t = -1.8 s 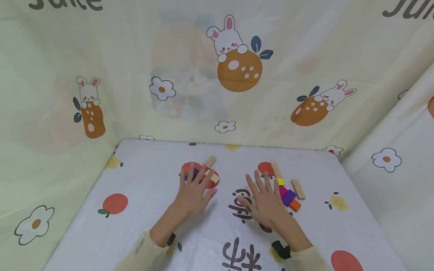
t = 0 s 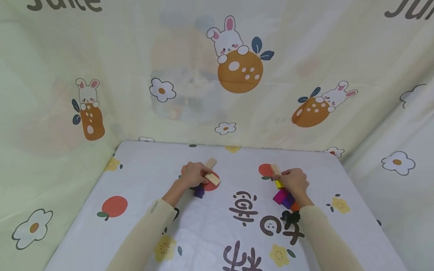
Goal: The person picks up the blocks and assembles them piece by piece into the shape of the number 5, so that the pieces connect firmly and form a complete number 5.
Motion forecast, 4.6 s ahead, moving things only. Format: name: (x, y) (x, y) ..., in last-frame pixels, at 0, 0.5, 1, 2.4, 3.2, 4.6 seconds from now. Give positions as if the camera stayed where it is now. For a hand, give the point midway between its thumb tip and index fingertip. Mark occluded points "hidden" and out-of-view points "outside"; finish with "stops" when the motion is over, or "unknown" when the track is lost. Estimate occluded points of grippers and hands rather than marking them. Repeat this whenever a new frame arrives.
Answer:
striped wooden block: (213, 178) (216, 178) (220, 191) (224, 195) stops
plain wooden block: (276, 171) (275, 168) (253, 183) (241, 194) stops
left hand: (218, 175) (222, 176) (227, 193) (229, 194) (230, 195) (212, 159)
right hand: (283, 175) (283, 170) (263, 185) (254, 192) (251, 192) (308, 183)

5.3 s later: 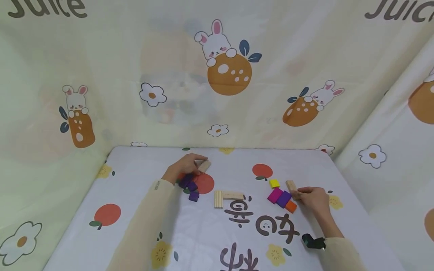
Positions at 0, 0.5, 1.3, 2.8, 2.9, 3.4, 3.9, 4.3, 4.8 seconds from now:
plain wooden block: (204, 166) (202, 164) (206, 187) (214, 222) (214, 222) (216, 218) stops
plain wooden block: (293, 190) (293, 189) (299, 184) (247, 223) (246, 222) (243, 222) (237, 221) (235, 220) (234, 219)
left hand: (211, 164) (210, 163) (214, 186) (217, 222) (218, 222) (220, 217) (222, 215) stops
right hand: (300, 189) (301, 190) (306, 186) (261, 220) (260, 220) (254, 218) (249, 217) (247, 217) (246, 214)

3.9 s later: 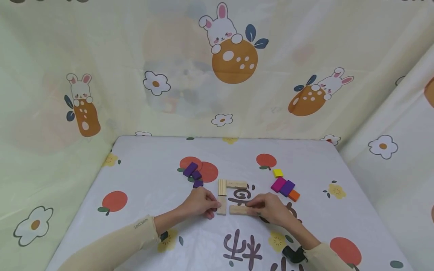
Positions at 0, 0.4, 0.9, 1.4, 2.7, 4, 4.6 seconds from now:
right hand: (253, 207) (251, 206) (250, 203) (250, 200) (251, 201) (283, 182) (292, 170)

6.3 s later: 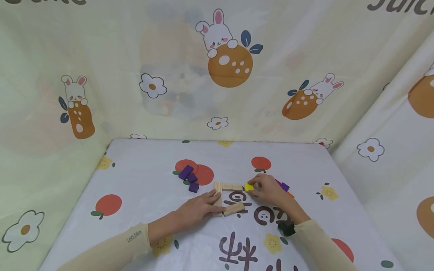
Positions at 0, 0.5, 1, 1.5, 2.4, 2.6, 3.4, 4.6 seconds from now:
orange cube: (291, 195) (291, 195) (291, 195) (290, 196) (289, 197) (290, 195) (256, 203) (249, 206)
right hand: (254, 187) (252, 187) (251, 187) (272, 179) (294, 198) (295, 196) (262, 204) (254, 206)

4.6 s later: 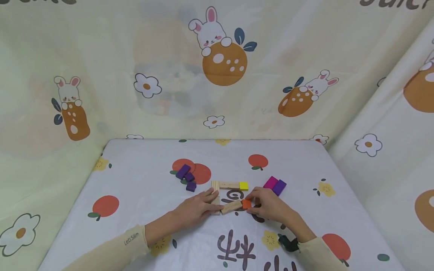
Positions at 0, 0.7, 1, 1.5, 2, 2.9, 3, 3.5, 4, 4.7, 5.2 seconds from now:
purple rectangular block: (279, 187) (279, 187) (279, 188) (279, 188) (271, 193) (257, 222) (257, 222) (253, 221) stops
right hand: (252, 204) (276, 183) (285, 186) (285, 187) (276, 193) (263, 217) (263, 218) (259, 218) (258, 217) (258, 217) (264, 206)

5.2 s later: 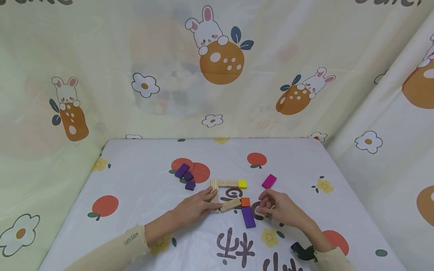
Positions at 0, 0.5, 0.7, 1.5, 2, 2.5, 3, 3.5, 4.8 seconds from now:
magenta rectangular block: (269, 181) (269, 181) (269, 181) (271, 187) (273, 208) (273, 216) (273, 222) (255, 243) (247, 238)
right hand: (263, 204) (276, 179) (276, 178) (276, 187) (277, 207) (279, 210) (276, 219) (260, 240) (248, 243)

